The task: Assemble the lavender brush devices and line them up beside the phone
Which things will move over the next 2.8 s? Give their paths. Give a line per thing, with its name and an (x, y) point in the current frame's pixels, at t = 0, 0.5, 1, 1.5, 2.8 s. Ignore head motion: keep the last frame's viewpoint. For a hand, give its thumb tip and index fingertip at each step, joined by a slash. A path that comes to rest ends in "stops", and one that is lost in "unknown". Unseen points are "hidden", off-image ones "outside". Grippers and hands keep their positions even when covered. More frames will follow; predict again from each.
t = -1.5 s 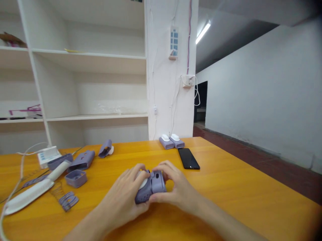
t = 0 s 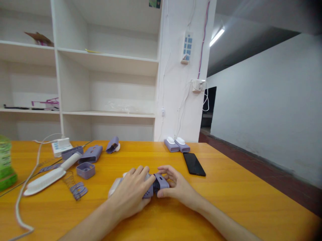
lavender brush body with white bristle pad: (148, 190) (149, 193) (147, 188) (138, 188) (141, 194)
lavender end cap with slot: (161, 183) (161, 184) (161, 185) (160, 186) (163, 193)
left hand: (147, 193)/(153, 182) (150, 197)/(154, 186) (148, 206)/(153, 165) (133, 204)/(136, 171) (135, 213)/(137, 175)
right hand: (159, 199)/(159, 171) (157, 202)/(158, 173) (157, 207)/(158, 173) (161, 206)/(159, 172) (158, 217)/(154, 179)

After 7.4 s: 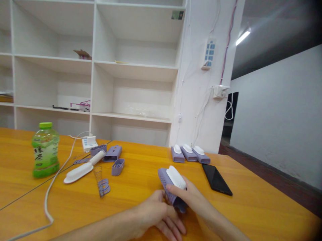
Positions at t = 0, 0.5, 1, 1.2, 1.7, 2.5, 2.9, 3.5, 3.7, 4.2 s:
lavender brush body with white bristle pad: (173, 185) (170, 187) (169, 186) (170, 182) (177, 177) (172, 181) (172, 181) (173, 181) stops
white lint roller: (98, 157) (99, 154) (100, 151) (134, 151) (160, 181) (153, 191) (154, 192) (152, 167) (145, 169) (139, 171)
translucent plastic cover: hidden hidden hidden hidden (162, 181) (153, 190) (155, 191) (152, 165) (150, 164) (144, 172)
left hand: (182, 219)/(179, 208) (114, 147)/(111, 146) (102, 153)/(97, 155) (130, 156)/(128, 156) (164, 196)/(165, 179) (152, 182)/(156, 176) (154, 202)/(156, 184) (151, 164)/(151, 156) (147, 159)/(149, 160) (147, 178)/(144, 163)
right hand: (169, 186)/(168, 177) (170, 195)/(170, 179) (170, 195)/(168, 177) (173, 191)/(172, 173) (181, 184)/(178, 170) (177, 190)/(173, 172) (177, 191)/(173, 172) (176, 191)/(172, 172) (176, 191)/(172, 173) (181, 194)/(173, 173)

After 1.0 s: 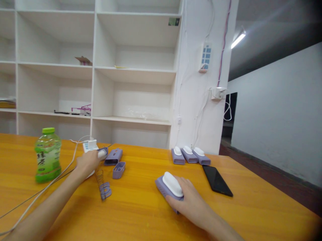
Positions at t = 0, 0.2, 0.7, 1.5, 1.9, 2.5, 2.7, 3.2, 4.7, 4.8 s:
lavender brush body with white bristle pad: (170, 187) (171, 184) (178, 178) (173, 183) (172, 183) (173, 183) (173, 183) (175, 184) (172, 196) (172, 196)
white lint roller: (102, 154) (135, 153) (160, 183) (153, 192) (155, 193) (152, 168) (145, 171) (140, 173) (158, 193) (159, 194)
translucent plastic cover: hidden hidden (163, 183) (154, 192) (156, 192) (153, 167) (150, 166) (145, 174) stops
left hand: (103, 156)/(99, 158) (131, 159)/(129, 159) (164, 198)/(165, 180) (153, 184)/(157, 178) (155, 204)/(156, 186) (151, 166)/(151, 158) (147, 162)/(149, 163) (148, 181)/(145, 166) (160, 178)/(155, 182) (161, 179)/(156, 183)
right hand: (170, 196)/(169, 179) (173, 193)/(172, 174) (181, 185)/(178, 172) (177, 191)/(173, 173) (177, 193)/(173, 174) (177, 192)/(172, 174) (177, 192)/(172, 175) (181, 196)/(174, 175) (169, 217)/(167, 182) (169, 216)/(167, 182)

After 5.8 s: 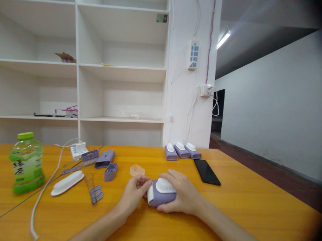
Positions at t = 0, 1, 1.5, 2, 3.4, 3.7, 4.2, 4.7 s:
lavender brush body with white bristle pad: (164, 191) (164, 191) (163, 190) (166, 192) (173, 177) (171, 179) (168, 188) (169, 188)
white lint roller: (150, 193) (150, 189) (150, 189) (155, 190) (164, 172) (160, 177) (156, 187) (156, 186)
translucent plastic cover: (137, 171) (137, 171) (137, 171) (137, 171) (137, 172) (143, 172) (150, 188) (152, 187)
left hand: (155, 180)/(151, 182) (154, 184)/(149, 184) (155, 182)/(151, 184) (159, 194)/(155, 180) (142, 176)/(134, 159) (141, 180)/(143, 162) (150, 203)/(151, 164) (153, 202)/(154, 172)
right hand: (161, 211)/(160, 179) (160, 209)/(159, 182) (159, 208)/(159, 182) (162, 203)/(157, 175) (169, 189)/(169, 159) (167, 197)/(166, 169) (165, 211)/(160, 175) (165, 211)/(162, 175)

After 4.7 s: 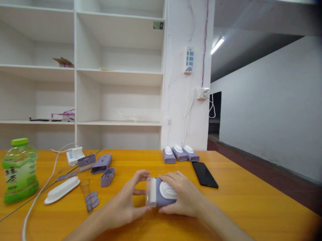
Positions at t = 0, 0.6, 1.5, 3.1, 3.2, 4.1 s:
lavender brush body with white bristle pad: (166, 192) (167, 193) (162, 194) (158, 193) (158, 192) (161, 176)
metal coil spring: (86, 188) (86, 188) (86, 188) hidden hidden (144, 215)
right hand: (162, 216)/(159, 179) (163, 218)/(158, 180) (158, 219)/(155, 176) (162, 196)/(154, 182) (163, 196)/(153, 183) (144, 212)/(147, 204)

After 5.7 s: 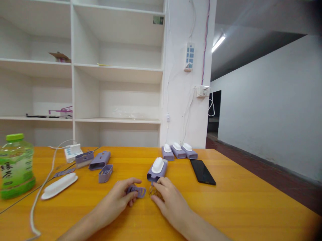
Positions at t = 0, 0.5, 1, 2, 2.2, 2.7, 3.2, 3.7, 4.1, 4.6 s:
metal coil spring: (152, 191) (147, 192) (149, 191) (154, 218) (160, 215) (166, 213) (167, 215) (166, 217) (163, 219) (163, 220)
flat lavender plastic plate: (137, 193) (142, 183) (147, 185) (142, 190) (141, 192) stops
left hand: (139, 191)/(142, 184) (142, 188)/(147, 178) (143, 194)/(150, 182) (147, 187)/(152, 187) (149, 190)/(154, 194) (150, 195)/(156, 200) (150, 195)/(154, 203) (149, 196)/(152, 207) (149, 195)/(155, 196) (149, 195)/(155, 197)
right hand: (154, 196)/(151, 191) (146, 199)/(146, 198) (147, 194)/(147, 197) (150, 202)/(145, 186) (146, 202)/(141, 192) (151, 199)/(146, 194) (152, 199)/(148, 198) (151, 198)/(147, 199) (149, 199)/(142, 196) (148, 200)/(142, 197)

